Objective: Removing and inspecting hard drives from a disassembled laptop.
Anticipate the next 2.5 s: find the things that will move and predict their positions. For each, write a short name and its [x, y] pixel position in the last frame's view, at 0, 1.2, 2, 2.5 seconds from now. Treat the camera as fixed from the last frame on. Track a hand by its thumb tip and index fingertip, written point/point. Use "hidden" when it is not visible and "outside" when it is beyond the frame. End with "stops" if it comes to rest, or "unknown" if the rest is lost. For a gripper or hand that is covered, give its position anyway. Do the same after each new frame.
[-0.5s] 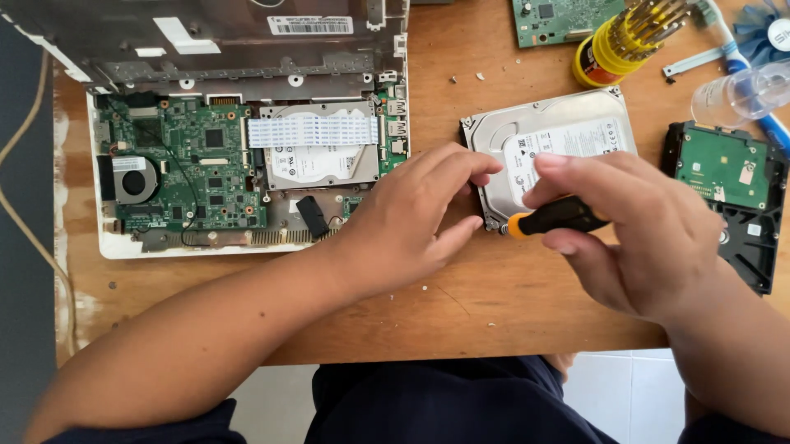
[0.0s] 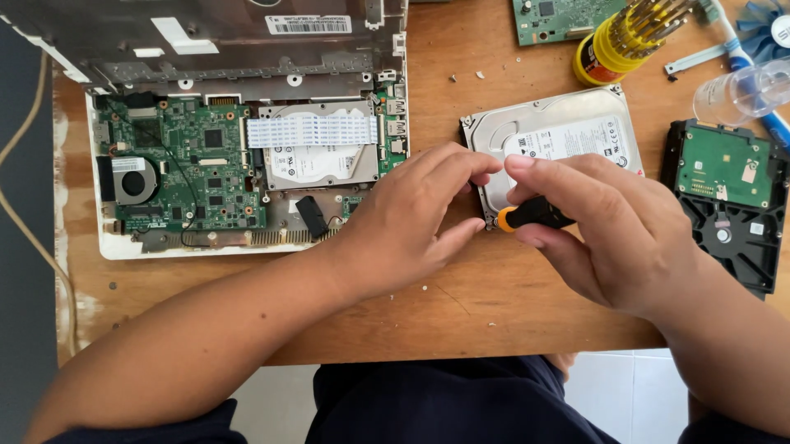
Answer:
black and orange screwdriver: [531, 215] [534, 213] [533, 222] [554, 211]
left hand: [471, 223]/[496, 164] [474, 227]/[486, 217] [521, 241]/[522, 186] [533, 233]/[532, 202]
right hand: [513, 220]/[524, 157] [515, 219]/[526, 160] [504, 241]/[517, 182] [529, 231]/[581, 181]

